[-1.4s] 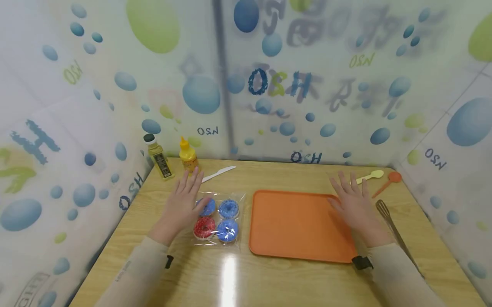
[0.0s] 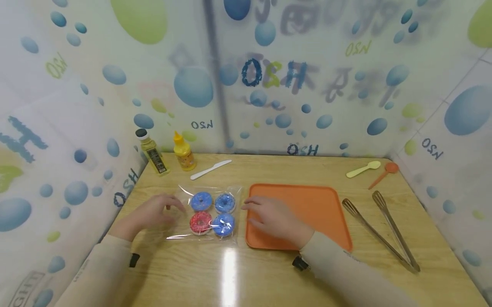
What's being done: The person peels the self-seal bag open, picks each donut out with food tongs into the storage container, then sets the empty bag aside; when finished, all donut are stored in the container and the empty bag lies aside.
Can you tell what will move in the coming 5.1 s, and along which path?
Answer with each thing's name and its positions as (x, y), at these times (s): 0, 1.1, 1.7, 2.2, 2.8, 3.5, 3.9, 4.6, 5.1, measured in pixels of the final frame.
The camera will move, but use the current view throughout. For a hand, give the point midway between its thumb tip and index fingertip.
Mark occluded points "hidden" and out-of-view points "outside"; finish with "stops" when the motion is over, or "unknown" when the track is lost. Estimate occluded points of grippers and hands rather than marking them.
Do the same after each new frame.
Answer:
right hand: (241, 213) (219, 236) (223, 238) (226, 237) (229, 234) (239, 229) (232, 217) (223, 214) (226, 214)

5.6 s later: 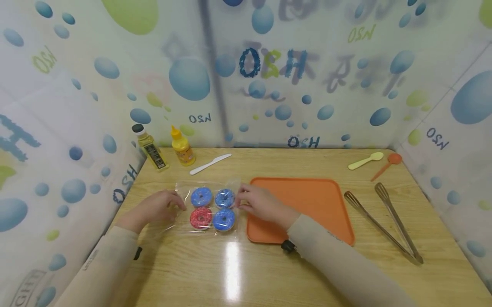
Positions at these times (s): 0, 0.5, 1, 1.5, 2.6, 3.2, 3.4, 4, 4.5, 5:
left hand: (175, 214) (174, 214) (175, 215) (174, 215) (175, 215) (174, 215) (174, 215) (176, 215) (178, 214) (185, 203)
right hand: (234, 208) (242, 208) (247, 209) (246, 205) (235, 196) (244, 196) (247, 196) (252, 199) (248, 199) (247, 205)

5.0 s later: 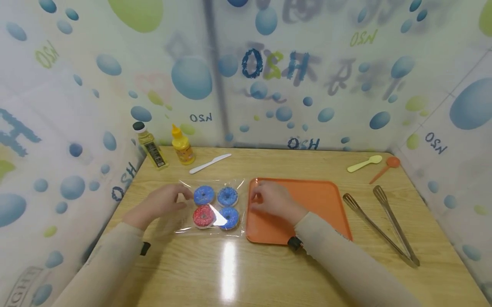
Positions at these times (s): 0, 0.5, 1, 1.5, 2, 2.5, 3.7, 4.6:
left hand: (185, 202) (214, 202) (219, 202) (218, 200) (215, 195) (211, 190) (212, 195) (211, 195)
right hand: (247, 206) (246, 208) (246, 209) (246, 209) (247, 208) (247, 208) (332, 193) (379, 213)

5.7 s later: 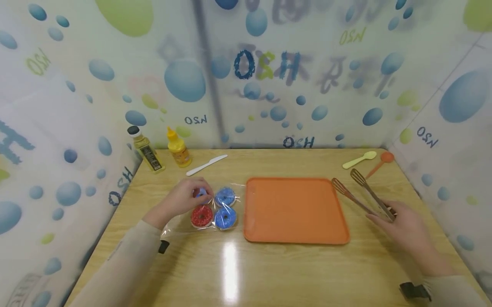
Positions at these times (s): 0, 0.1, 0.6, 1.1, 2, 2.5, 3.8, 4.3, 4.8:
metal food tongs: (367, 199) (358, 196) (308, 202) (284, 206) (265, 199) (264, 197) (262, 197) (276, 196) (305, 194)
blue sprinkled donut: (225, 197) (225, 197) (225, 197) (225, 197) (225, 197) (225, 196) (230, 195) (243, 193) (271, 188)
right hand: (368, 209) (360, 207) (313, 211) (284, 212) (266, 205) (264, 204) (265, 203) (279, 204) (310, 203)

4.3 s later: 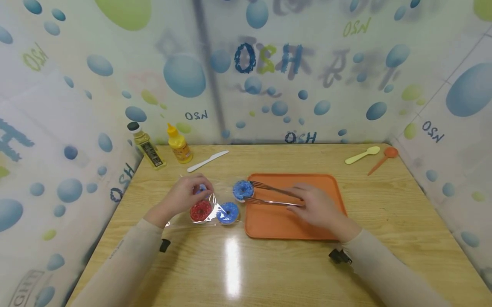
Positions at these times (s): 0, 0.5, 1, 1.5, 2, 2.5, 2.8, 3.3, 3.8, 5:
metal food tongs: (275, 195) (305, 192) (341, 194) (351, 196) (354, 195) (326, 196) (303, 197) (275, 196) (269, 203) (264, 204)
blue sprinkled donut: (244, 190) (272, 184) (307, 182) (315, 183) stops
right hand: (281, 200) (312, 200) (346, 201) (355, 203) (359, 202) (331, 202) (308, 202) (283, 199) (275, 203) (270, 205)

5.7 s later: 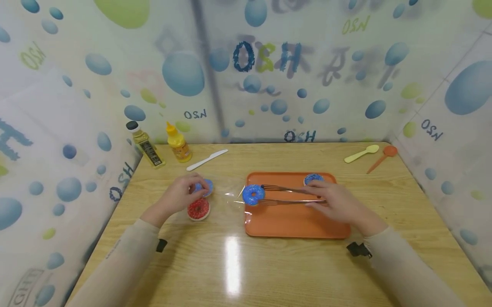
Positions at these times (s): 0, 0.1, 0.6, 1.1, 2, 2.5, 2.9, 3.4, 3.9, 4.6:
metal food tongs: (291, 195) (296, 193) (310, 188) (309, 188) (294, 197) (270, 202) (259, 202) (245, 204) (232, 205) (235, 206)
blue frosted donut: (253, 195) (257, 192) (273, 183) stops
right hand: (298, 198) (303, 197) (316, 193) (314, 194) (300, 200) (277, 206) (265, 205) (251, 204) (240, 204) (241, 207)

